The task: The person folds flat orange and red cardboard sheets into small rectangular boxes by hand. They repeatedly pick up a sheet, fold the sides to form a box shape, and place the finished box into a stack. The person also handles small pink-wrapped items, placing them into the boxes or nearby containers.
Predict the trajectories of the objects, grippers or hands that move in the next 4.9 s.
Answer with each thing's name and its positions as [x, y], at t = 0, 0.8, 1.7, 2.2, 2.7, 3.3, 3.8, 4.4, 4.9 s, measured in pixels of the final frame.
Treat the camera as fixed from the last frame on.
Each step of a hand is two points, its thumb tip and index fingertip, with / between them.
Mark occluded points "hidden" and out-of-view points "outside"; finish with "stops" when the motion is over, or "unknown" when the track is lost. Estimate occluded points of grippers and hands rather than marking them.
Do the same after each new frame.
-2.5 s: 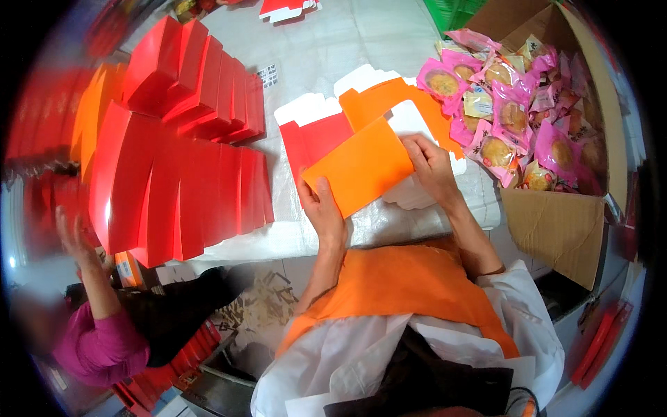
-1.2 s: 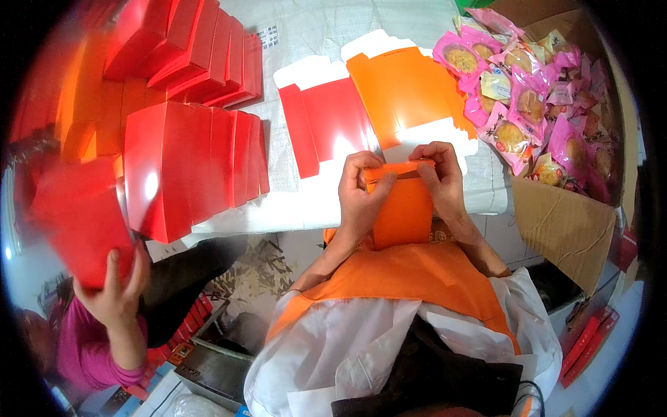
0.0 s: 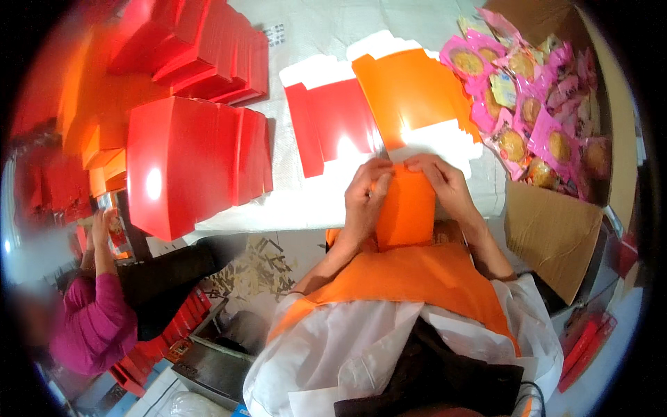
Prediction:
orange cardboard box: [404, 206] [319, 47] [286, 50] stops
orange cardboard box: [404, 94] [404, 94] [405, 87] [411, 95] [402, 83] [407, 125] [402, 165] [409, 203] [412, 205]
left hand: [389, 178]/[389, 173] [320, 159]/[313, 147] [409, 133]/[384, 107] [378, 98]/[363, 90] [354, 79]/[372, 69] [397, 130]/[392, 116] [395, 176]/[369, 143] [384, 170]/[375, 155] [393, 169]/[385, 155]
right hand: [424, 167]/[412, 171] [348, 10]/[353, 9] [414, 128]/[425, 98] [412, 131]/[419, 100] [451, 154]/[443, 136] [407, 166]/[409, 141] [463, 159]/[464, 131] [433, 152]/[430, 127] [427, 161]/[424, 147]

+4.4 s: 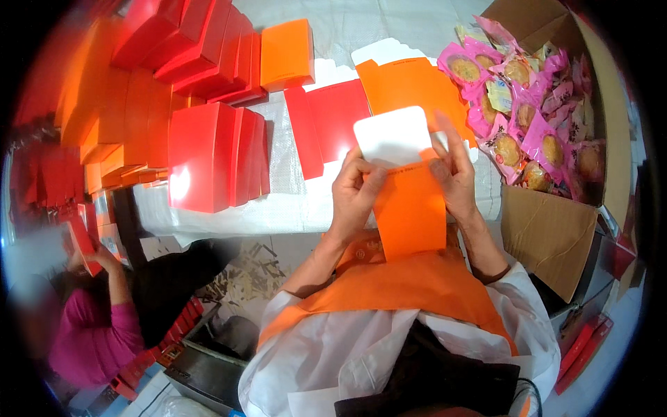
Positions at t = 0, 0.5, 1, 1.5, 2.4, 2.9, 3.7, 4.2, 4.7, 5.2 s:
orange cardboard box: [409, 203] [411, 205] [414, 205] [412, 199] [372, 131] [358, 126] [404, 219] [402, 223] [399, 220] [396, 220]
pink-wrapped pastry: [464, 69] [464, 69] [464, 69] [464, 69] [435, 81] [387, 77] hidden hidden hidden hidden
left hand: [382, 173]/[373, 158] [391, 171]/[383, 158] [389, 165]/[391, 159] [389, 180]/[387, 149] [330, 145]/[314, 129] [316, 150]/[304, 133] [359, 162]/[372, 156] [378, 185]/[383, 179] [384, 179]/[377, 169] [372, 180]/[376, 176]
right hand: [431, 156]/[428, 131] [425, 164]/[422, 151] [427, 150]/[418, 151] [429, 140]/[420, 130] [449, 86]/[456, 60] [443, 118]/[440, 100] [421, 182]/[416, 174] [429, 174]/[428, 172] [420, 171]/[418, 164] [413, 169]/[407, 171]

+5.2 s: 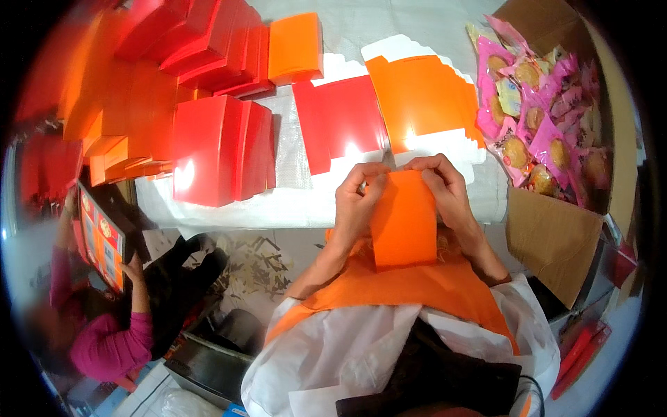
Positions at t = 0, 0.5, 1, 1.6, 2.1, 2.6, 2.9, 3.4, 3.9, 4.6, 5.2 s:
orange cardboard box: [403, 219] [404, 217] [407, 220] [388, 154] [290, 34] stops
orange cardboard box: [416, 96] [416, 96] [416, 96] [416, 96] [416, 96] [416, 89] [415, 91] [413, 91] [441, 121] [415, 126] [407, 206]
left hand: [381, 177]/[385, 173] [386, 178]/[389, 170] [385, 180]/[387, 174] [323, 130]/[323, 119] [345, 144]/[344, 133] [418, 129]/[399, 105] [401, 108]/[377, 89] [381, 79]/[389, 76] [396, 117]/[401, 107] [396, 133]/[400, 131] [392, 200]/[371, 159]
right hand: [422, 168]/[415, 169] [425, 163]/[413, 168] [430, 167]/[413, 172] [417, 152]/[421, 117] [408, 41]/[408, 27] [420, 128]/[427, 99] [416, 130]/[424, 101] [442, 147]/[442, 126] [458, 156]/[437, 136] [407, 186]/[397, 173] [426, 173]/[420, 166]

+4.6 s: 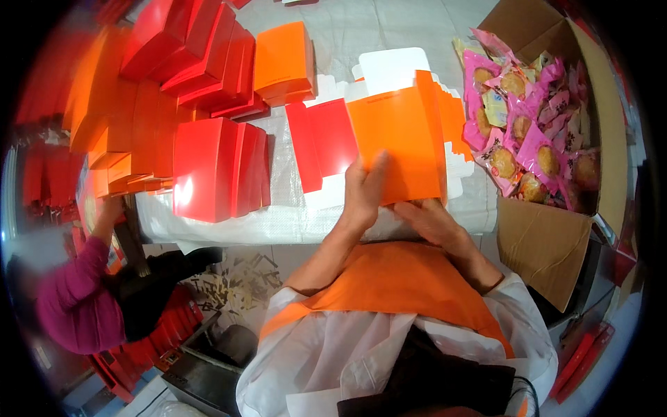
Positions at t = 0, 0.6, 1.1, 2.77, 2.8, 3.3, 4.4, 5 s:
orange cardboard box: [398, 144] [390, 221] [389, 225] [359, 152] [363, 152] [371, 147] [404, 213] [388, 231]
yellow-wrapped pastry: [495, 108] [495, 108] [495, 108] [494, 108] [495, 108] [455, 120] hidden hidden
left hand: [381, 151]/[387, 150] [381, 216]/[360, 177] [373, 199]/[373, 190] [308, 149]/[306, 140] [308, 151]/[308, 143] [325, 162]/[320, 151] [370, 218]/[355, 187] [366, 192]/[357, 181]
right hand: [394, 202]/[385, 189] [412, 188]/[406, 182] [412, 181]/[411, 169] [496, 118]/[501, 100] [497, 117]/[502, 100] [493, 117]/[480, 108] [428, 179]/[420, 159] [413, 185]/[413, 189]

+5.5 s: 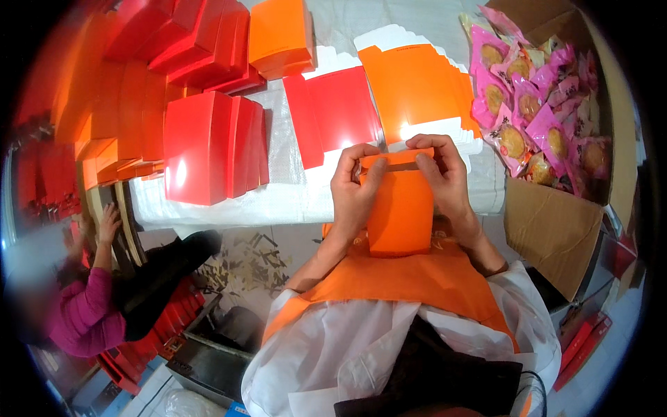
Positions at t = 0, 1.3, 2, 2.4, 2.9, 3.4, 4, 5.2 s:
orange cardboard box: [399, 206] [298, 18] [267, 21] stops
orange cardboard box: [406, 88] [406, 88] [411, 83] [407, 93] [427, 112] [396, 123] [406, 191] [408, 191]
left hand: [384, 163]/[377, 154] [319, 148]/[324, 139] [407, 128]/[383, 105] [372, 80]/[377, 74] [372, 110]/[389, 102] [374, 130]/[379, 126] [393, 190]/[369, 149] [382, 153]/[373, 150]
right hand: [418, 158]/[418, 145] [332, 4]/outside [414, 123]/[424, 91] [428, 139]/[430, 113] [456, 145]/[435, 128] [399, 191]/[384, 181] [425, 153]/[423, 148] [431, 143]/[432, 135]

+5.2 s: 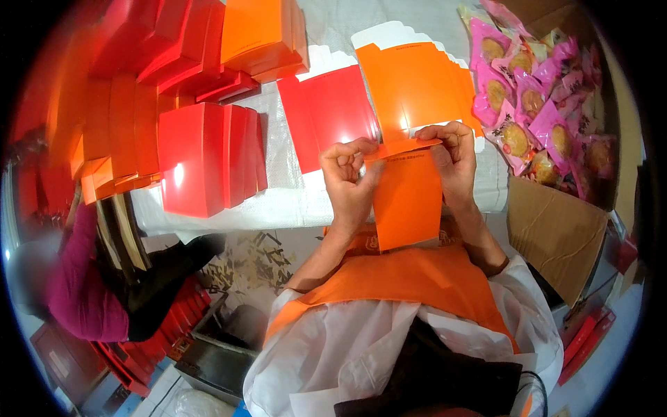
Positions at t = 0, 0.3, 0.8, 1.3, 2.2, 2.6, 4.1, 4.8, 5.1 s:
orange cardboard box: [406, 198] [411, 196] [410, 201] [406, 184] [386, 142] [373, 138] [401, 206] stops
pale pink-wrapped pastry: [514, 140] [514, 140] [514, 140] [514, 140] [458, 110] [431, 115] hidden hidden hidden
left hand: [380, 156]/[370, 154] [392, 150]/[384, 140] [390, 165]/[390, 155] [377, 163]/[365, 134] [344, 150]/[319, 128] [330, 151]/[308, 129] [386, 170]/[380, 159] [383, 170]/[381, 161] [379, 174]/[378, 178]
right hand: [430, 145]/[432, 136] [430, 138]/[428, 125] [427, 142]/[417, 142] [470, 143]/[475, 120] [465, 113]/[473, 100] [453, 132]/[456, 110] [424, 161]/[424, 152] [419, 160]/[411, 160] [421, 181]/[416, 164]

